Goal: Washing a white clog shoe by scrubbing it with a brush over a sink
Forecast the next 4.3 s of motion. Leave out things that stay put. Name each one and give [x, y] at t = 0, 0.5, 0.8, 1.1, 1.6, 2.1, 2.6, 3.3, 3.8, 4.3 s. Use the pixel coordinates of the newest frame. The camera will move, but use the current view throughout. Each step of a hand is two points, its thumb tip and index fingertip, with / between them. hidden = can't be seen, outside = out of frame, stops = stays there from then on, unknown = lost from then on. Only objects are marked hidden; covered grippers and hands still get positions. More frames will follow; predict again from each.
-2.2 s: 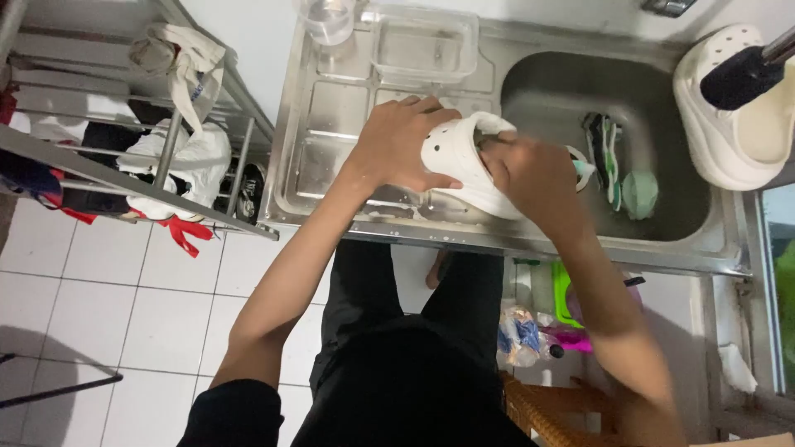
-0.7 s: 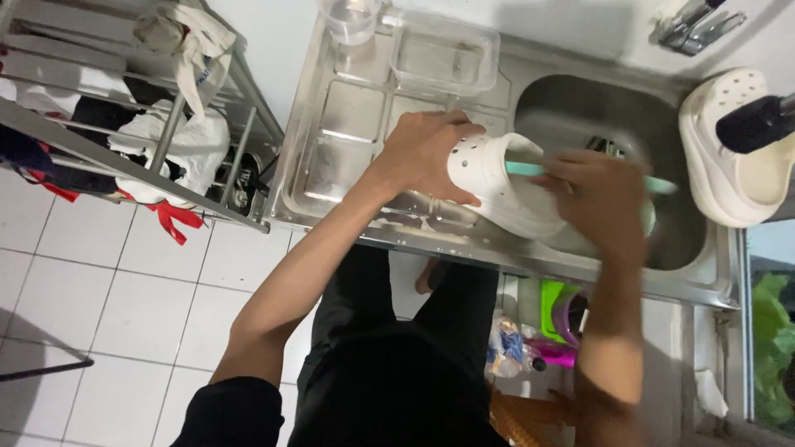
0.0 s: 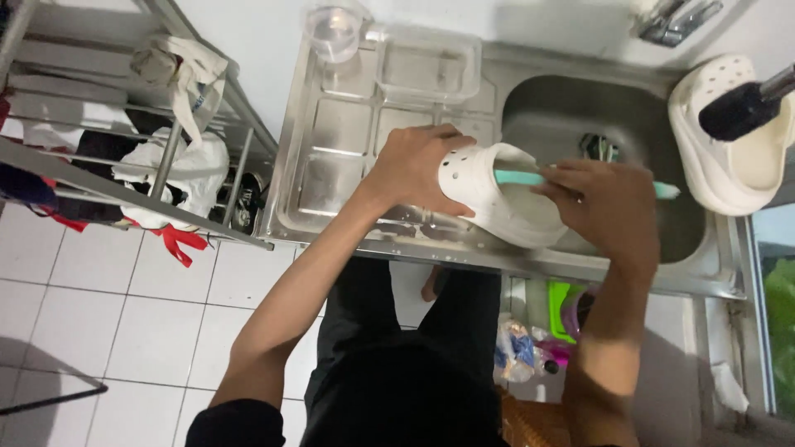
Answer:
teal long-handled brush: [571, 183] [581, 184] [533, 179] [579, 185] [568, 179] [565, 187] [561, 184] [625, 213] [664, 178] [591, 242]
left hand: [469, 219]/[476, 149] [470, 213]/[474, 144] [469, 218]/[472, 148] [474, 217]/[470, 148] [479, 216]/[475, 147] [474, 219]/[468, 149] [474, 220]/[469, 152] [479, 219]/[475, 154] [465, 225]/[463, 144] [493, 222]/[500, 151]
right hand: [534, 180]/[537, 172] [544, 184]/[549, 178] [504, 179]/[507, 178] [542, 185]/[549, 185] [538, 177]/[544, 191] [541, 181]/[547, 199] [534, 178]/[542, 195] [596, 206]/[610, 217] [643, 162]/[659, 170] [575, 238]/[575, 222]

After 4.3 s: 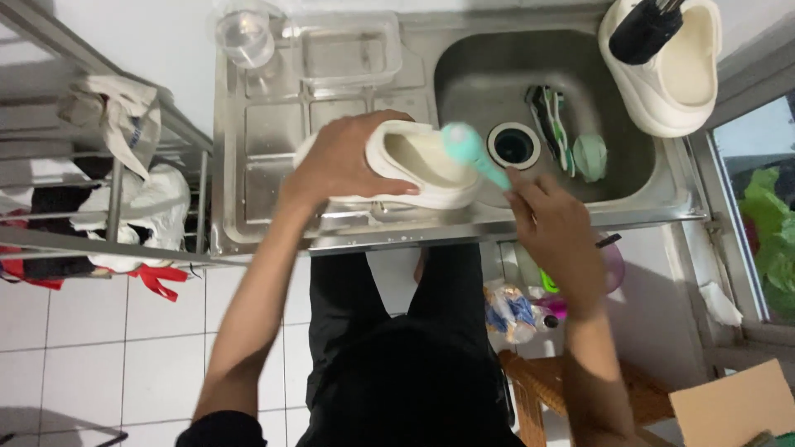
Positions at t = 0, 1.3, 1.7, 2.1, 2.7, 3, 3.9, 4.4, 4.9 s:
white clog shoe: [388, 163] [381, 159] [376, 156] [376, 156] [369, 155] [374, 160] [386, 161] [379, 155] [379, 154]
teal long-handled brush: [522, 196] [458, 207] [440, 191] [428, 178] [440, 179] [438, 178] [477, 162] [429, 175] [445, 157]
left hand: [420, 196]/[415, 124] [406, 193]/[385, 111] [410, 194]/[388, 105] [417, 191]/[396, 110] [409, 187]/[389, 107] [409, 204]/[393, 120] [404, 200]/[395, 124] [411, 193]/[390, 122] [408, 194]/[394, 119]
right hand: [505, 195]/[504, 180] [492, 203]/[439, 190] [439, 199]/[402, 185] [402, 173]/[410, 175] [399, 171]/[399, 194] [412, 174]/[421, 184] [464, 174]/[464, 153] [482, 175]/[444, 189] [482, 150]/[491, 156]

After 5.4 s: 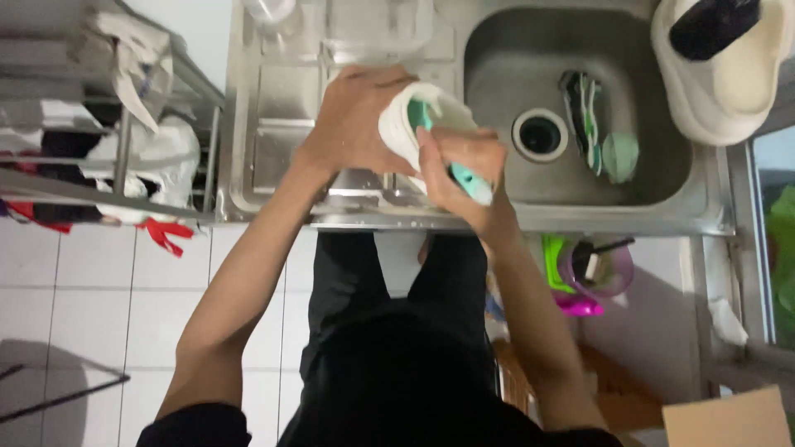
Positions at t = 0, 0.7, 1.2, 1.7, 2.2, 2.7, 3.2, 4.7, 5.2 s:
white clog shoe: [402, 130] [408, 130] [412, 133] [414, 133] [418, 123] [415, 121] [417, 125] [425, 119] [418, 120]
teal long-handled brush: [447, 156] [515, 183] [489, 153] [532, 199] [526, 150] [518, 142] [541, 169] [538, 199] [556, 190]
left hand: [425, 180]/[427, 96] [424, 177]/[428, 92] [431, 177]/[432, 89] [433, 170]/[427, 89] [431, 178]/[428, 86] [426, 172]/[428, 89] [427, 170]/[431, 87] [430, 168]/[434, 87] [426, 168]/[430, 76]
right hand: [428, 136]/[451, 180] [520, 164]/[503, 188] [499, 178]/[478, 169] [583, 190]/[550, 226] [591, 138]/[553, 173] [561, 131]/[533, 151] [555, 170]/[560, 157] [531, 191]/[544, 230] [650, 182]/[596, 209]

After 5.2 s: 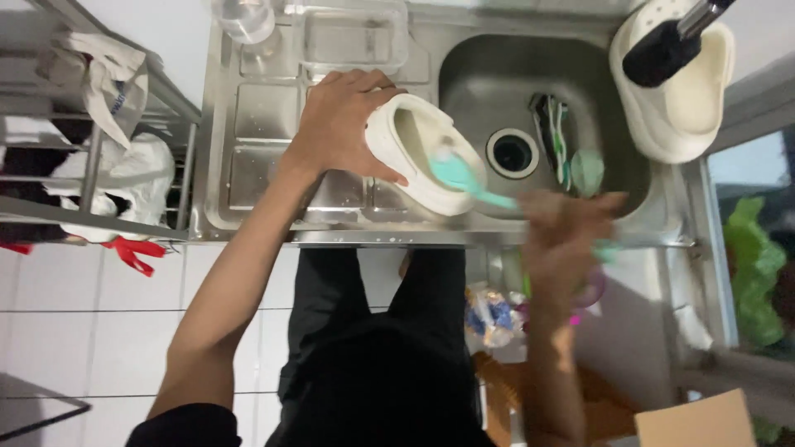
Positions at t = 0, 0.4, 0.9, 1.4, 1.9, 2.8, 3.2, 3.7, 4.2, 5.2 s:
teal long-handled brush: [528, 211] [517, 190] [478, 174] [496, 177] [519, 182] [528, 193] [533, 202] [493, 155] [459, 124] [562, 202]
right hand: [612, 204]/[564, 229] [591, 158]/[551, 201] [528, 148]/[494, 186] [561, 150]/[519, 184] [588, 164]/[552, 196] [556, 192]/[557, 230] [548, 187]/[562, 238] [500, 150]/[516, 169] [456, 100]/[466, 133] [612, 174]/[605, 222]

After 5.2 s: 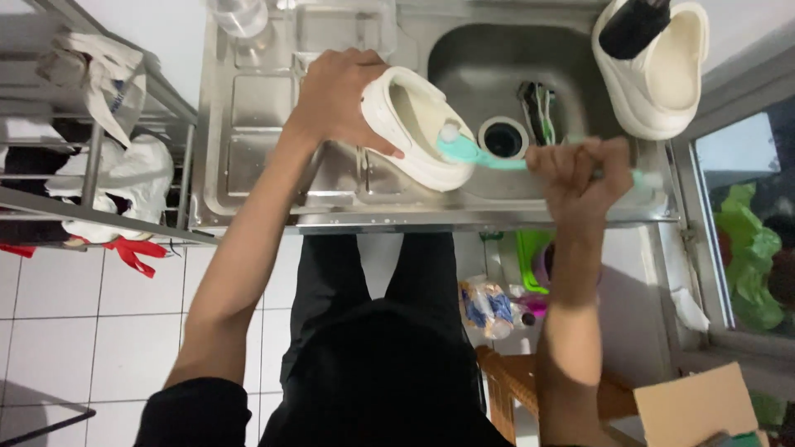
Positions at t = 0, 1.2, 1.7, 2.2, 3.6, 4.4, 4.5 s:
white clog shoe: [393, 120] [373, 121] [368, 123] [370, 122] [385, 117] [388, 132] [386, 132]
teal long-handled brush: [547, 166] [525, 137] [460, 117] [443, 120] [446, 198] [448, 207] [443, 217]
left hand: [396, 157]/[395, 82] [383, 161]/[377, 83] [378, 164]/[363, 91] [385, 164]/[375, 80] [402, 157]/[370, 78] [400, 164]/[386, 108] [399, 164]/[383, 109]
right hand: [591, 134]/[588, 183] [564, 101]/[546, 122] [471, 93]/[481, 135] [440, 108]/[463, 126] [454, 199]/[461, 210] [430, 254]/[425, 247] [458, 235]/[431, 232]

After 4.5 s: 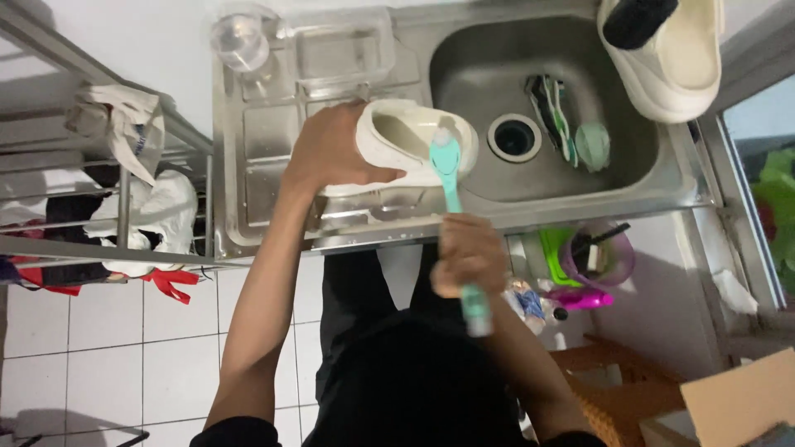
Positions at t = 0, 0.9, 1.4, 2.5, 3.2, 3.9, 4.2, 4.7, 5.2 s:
teal long-handled brush: [457, 226] [517, 193] [481, 129] [456, 111] [457, 117] [509, 118] [492, 126] [529, 129] [527, 131]
left hand: [407, 178]/[386, 125] [399, 175]/[380, 131] [391, 180]/[391, 126] [398, 181]/[392, 132] [398, 178]/[398, 125] [395, 177]/[400, 123] [404, 182]/[389, 134] stops
right hand: [474, 243]/[447, 243] [561, 161]/[546, 207] [507, 92]/[500, 116] [444, 74]/[457, 126] [511, 60]/[479, 125] [581, 82]/[539, 123] [554, 91]/[523, 119] [601, 98]/[574, 99] [597, 93]/[572, 117]

